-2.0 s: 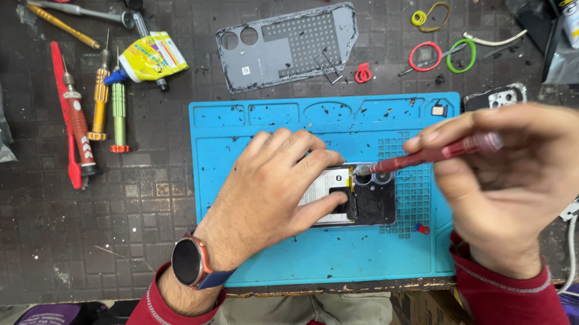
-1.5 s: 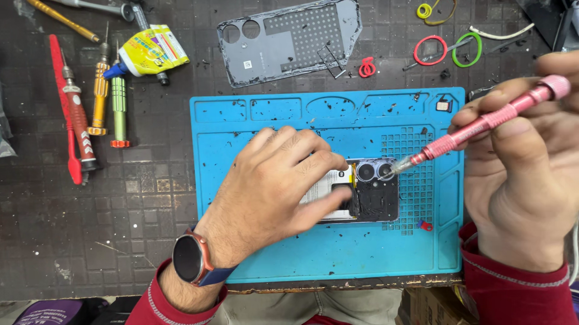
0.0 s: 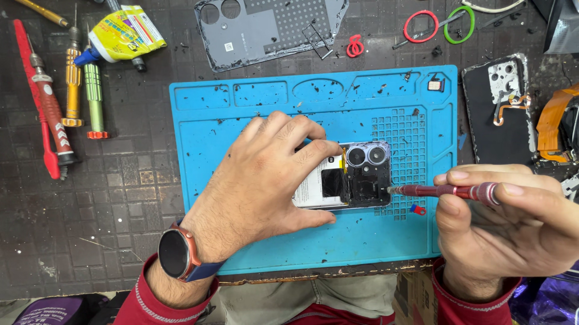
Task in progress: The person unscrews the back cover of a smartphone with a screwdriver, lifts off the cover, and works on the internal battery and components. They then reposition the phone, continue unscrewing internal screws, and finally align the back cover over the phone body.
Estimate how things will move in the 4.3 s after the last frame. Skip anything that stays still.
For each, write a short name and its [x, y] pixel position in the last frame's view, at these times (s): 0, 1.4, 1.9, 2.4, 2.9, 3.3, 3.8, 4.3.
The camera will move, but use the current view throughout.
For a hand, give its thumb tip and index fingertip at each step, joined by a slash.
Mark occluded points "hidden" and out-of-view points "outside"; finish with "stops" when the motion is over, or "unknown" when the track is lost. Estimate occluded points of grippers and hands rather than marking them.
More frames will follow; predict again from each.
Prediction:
pink-red precision screwdriver: [443, 191] [432, 208] [427, 209] [428, 208] [431, 211] [428, 214] [431, 210] [494, 105]
right hand: [443, 198]/[515, 195] [424, 216]/[486, 213] [417, 207]/[486, 217] [417, 217]/[489, 219] [406, 213]/[472, 229] [417, 220]/[479, 237] [424, 226]/[501, 227] [471, 129]/[536, 118]

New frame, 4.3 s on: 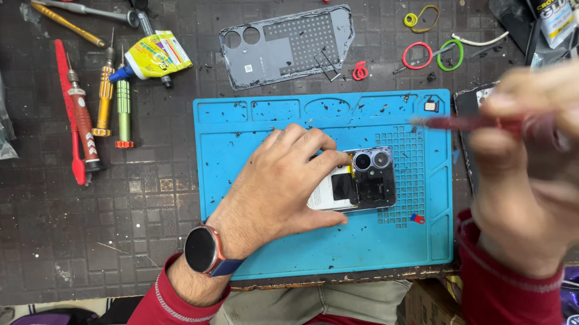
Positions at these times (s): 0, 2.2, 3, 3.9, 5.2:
pink-red precision screwdriver: [484, 124] [515, 45] [458, 42] [393, 38] [381, 37]
left hand: [339, 221]/[344, 161] [251, 70]/[235, 37] [261, 89]/[236, 38] [257, 87]/[227, 22] [267, 94]/[236, 47]
right hand: [465, 143]/[518, 135] [502, 69]/[493, 43] [457, 73]/[441, 53] [420, 85]/[400, 60] [429, 71]/[436, 50]

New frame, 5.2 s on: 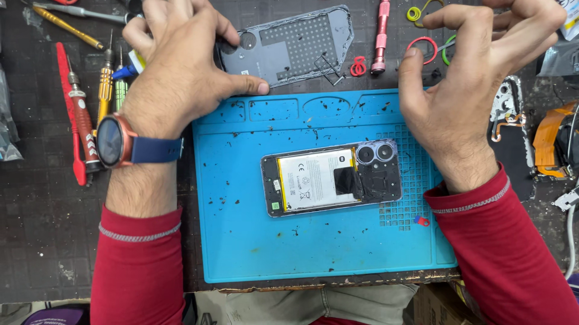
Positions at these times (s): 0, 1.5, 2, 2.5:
grey phone back cover: [285, 48] [288, 48] [266, 50] [227, 54]
left hand: [266, 93]/[234, 46] [282, 85]/[259, 33] unknown
right hand: [434, 67]/[440, 45] [387, 81]/[382, 78] [399, 82]/[396, 82] [402, 75]/[402, 76]

